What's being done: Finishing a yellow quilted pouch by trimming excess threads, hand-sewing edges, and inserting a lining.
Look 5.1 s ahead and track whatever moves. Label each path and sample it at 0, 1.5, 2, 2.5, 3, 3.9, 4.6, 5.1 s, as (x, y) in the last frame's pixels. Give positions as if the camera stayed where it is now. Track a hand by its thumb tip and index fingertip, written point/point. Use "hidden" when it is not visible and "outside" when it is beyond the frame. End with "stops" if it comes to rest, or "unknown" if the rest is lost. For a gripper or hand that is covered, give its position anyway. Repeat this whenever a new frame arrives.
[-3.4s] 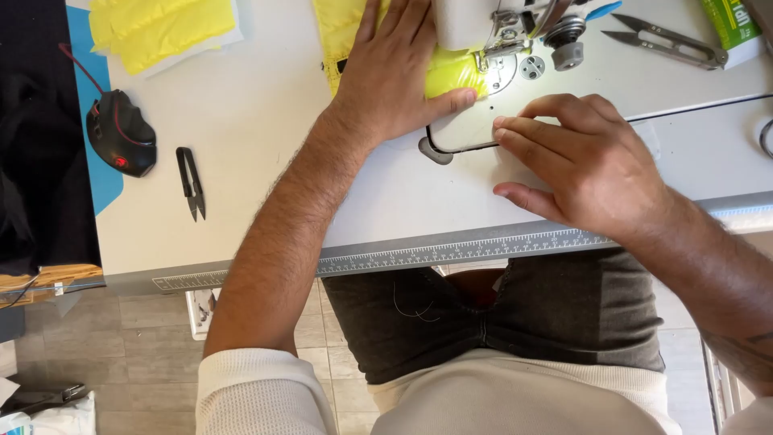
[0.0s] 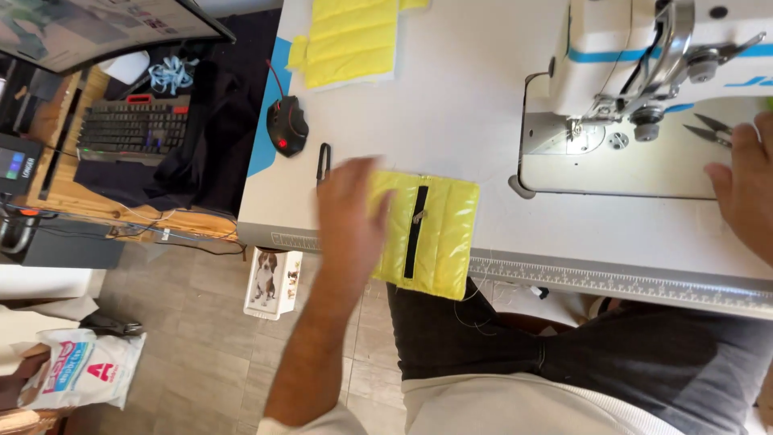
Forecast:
yellow quilted zipper pouch: (420, 233) (420, 233) (420, 233) (420, 233) (420, 233) (456, 229) stops
silver metal thread snips: (717, 133) hidden (600, 233) (620, 242) (629, 243) (626, 245) (659, 192) (689, 180)
left hand: (393, 190)/(377, 161) (509, 143)/(504, 148) (498, 83)/(501, 69) (495, 228)/(499, 213) (512, 337)/(528, 328) (516, 286)/(514, 285) (371, 244)/(358, 230) (385, 197)/(373, 180)

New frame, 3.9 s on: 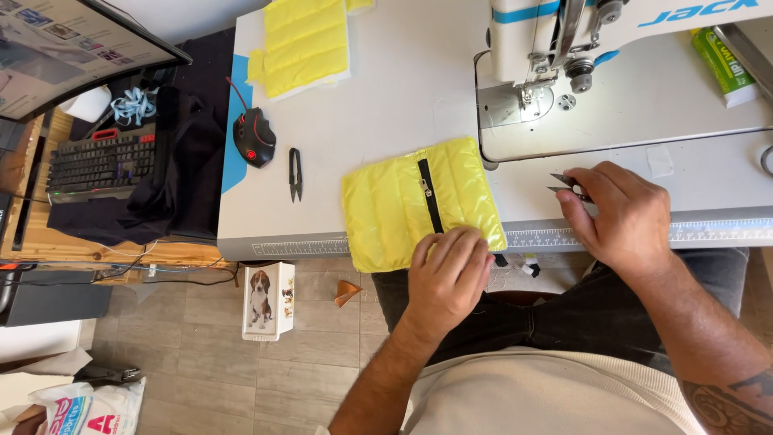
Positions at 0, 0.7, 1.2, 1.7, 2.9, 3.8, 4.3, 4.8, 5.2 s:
yellow quilted zipper pouch: (420, 203) (419, 206) (422, 205) (427, 211) (451, 217) (457, 219) (431, 199) (422, 159) (412, 178)
silver metal thread snips: (576, 187) (603, 136) (629, 121) stops
left hand: (482, 246)/(481, 245) (343, 233)/(328, 221) (353, 189)/(339, 174) (355, 189)/(354, 178) (356, 206)/(360, 202) (362, 194)/(353, 182) (470, 117)/(485, 95) (449, 208)/(457, 182) (465, 242)/(468, 222)
right hand: (563, 190)/(570, 174) (587, 144)/(603, 123) (500, 167)/(500, 145) (468, 160)/(465, 146) (517, 170)/(519, 167) (537, 180)/(541, 174) (463, 303)/(465, 298) (553, 255)/(553, 249) (637, 150)/(652, 115)

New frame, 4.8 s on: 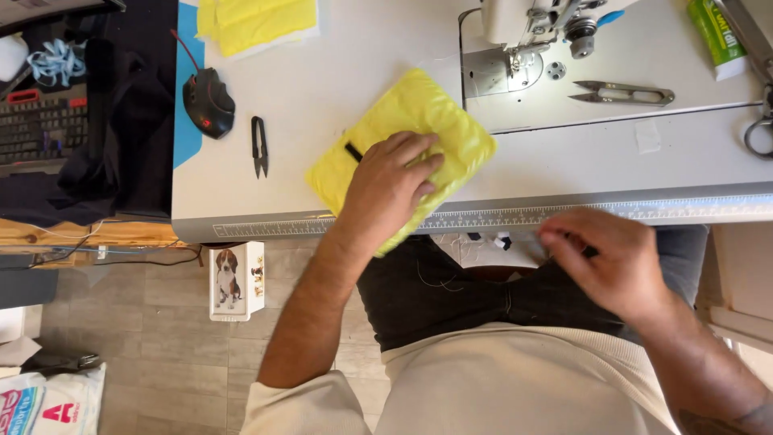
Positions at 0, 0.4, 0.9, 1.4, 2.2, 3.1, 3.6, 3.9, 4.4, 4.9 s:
yellow quilted zipper pouch: (405, 133) (392, 155) (370, 163) (364, 156) (373, 177) (384, 185) (395, 187) (397, 187) stops
silver metal thread snips: (623, 93) (623, 93) (588, 139) (501, 268) (456, 289) (442, 272) (444, 268) stops
left hand: (434, 188)/(443, 159) (451, 224)/(456, 203) (400, 215)/(405, 225) (406, 234)/(382, 240) (399, 264)/(375, 240) (409, 267)/(386, 240) (422, 268)/(395, 238) stops
right hand: (544, 238)/(544, 232) (631, 127)/(650, 90) (602, 154)/(599, 141) (501, 284)/(491, 267) (464, 280)/(443, 298) (450, 273)/(441, 291) (450, 265)/(443, 285) stops

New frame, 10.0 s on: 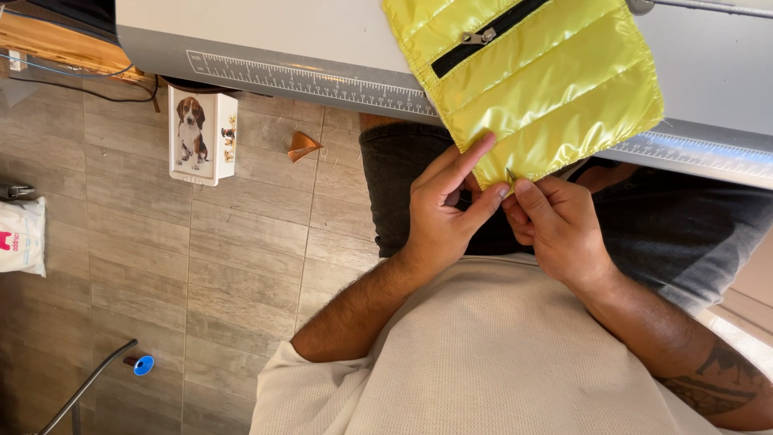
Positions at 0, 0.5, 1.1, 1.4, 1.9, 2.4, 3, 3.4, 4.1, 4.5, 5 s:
yellow quilted zipper pouch: (522, 64) (523, 67) (522, 69) (525, 69) (526, 76) (526, 77) (504, 69) (537, 87) (565, 96) stops
silver metal thread snips: (511, 179) (511, 177) (512, 179) (513, 180) (512, 182) (513, 185) (550, 218) (617, 211) (634, 192) stops
left hand: (504, 186)/(484, 134) (505, 186)/(485, 136) (504, 189)/(484, 137) (503, 189)/(484, 137) (497, 176)/(473, 118) (482, 168)/(408, 92) (500, 165)/(494, 169) (614, 182)/(590, 166) (644, 187)/(607, 151) (639, 191)/(606, 156) (638, 193)/(605, 159)
right hand: (521, 184)/(505, 206) (521, 183)/(504, 207) (521, 185)/(504, 208) (523, 185)/(506, 209) (521, 184)/(508, 218) (521, 186)/(512, 220) (559, 216)/(541, 244) (625, 212)/(592, 226) (644, 195)/(607, 206) stops

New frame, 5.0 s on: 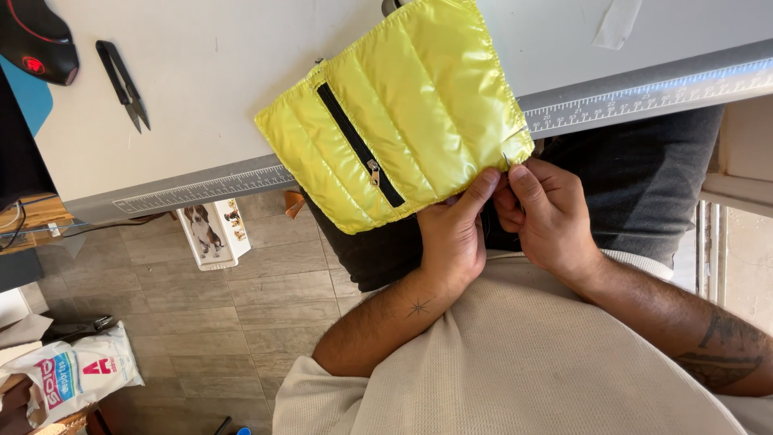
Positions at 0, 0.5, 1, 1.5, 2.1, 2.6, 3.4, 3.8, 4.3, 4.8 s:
yellow quilted zipper pouch: (395, 114) (397, 113) (398, 113) (399, 111) (354, 123) (367, 98) (382, 113) (388, 115) stops
silver metal thread snips: (507, 163) (507, 161) (508, 159) (509, 157) (487, 206) (455, 206) (442, 195) (439, 195) (438, 196) (438, 202)
left hand: (504, 169)/(469, 146) (507, 173)/(470, 148) (510, 177)/(470, 147) (509, 176)/(469, 144) (456, 180)/(422, 163) (410, 204)/(405, 180) (413, 204)/(387, 184) (415, 205)/(387, 183) (415, 206)/(388, 183) (413, 207)/(391, 173)
right hand: (516, 167)/(494, 192) (514, 161)/(499, 197) (516, 162)/(502, 201) (518, 163)/(501, 198) (497, 202)/(489, 233) (464, 204)/(460, 227) (450, 193)/(454, 222) (445, 195)/(458, 225) (446, 197)/(454, 223) (446, 206)/(452, 231)

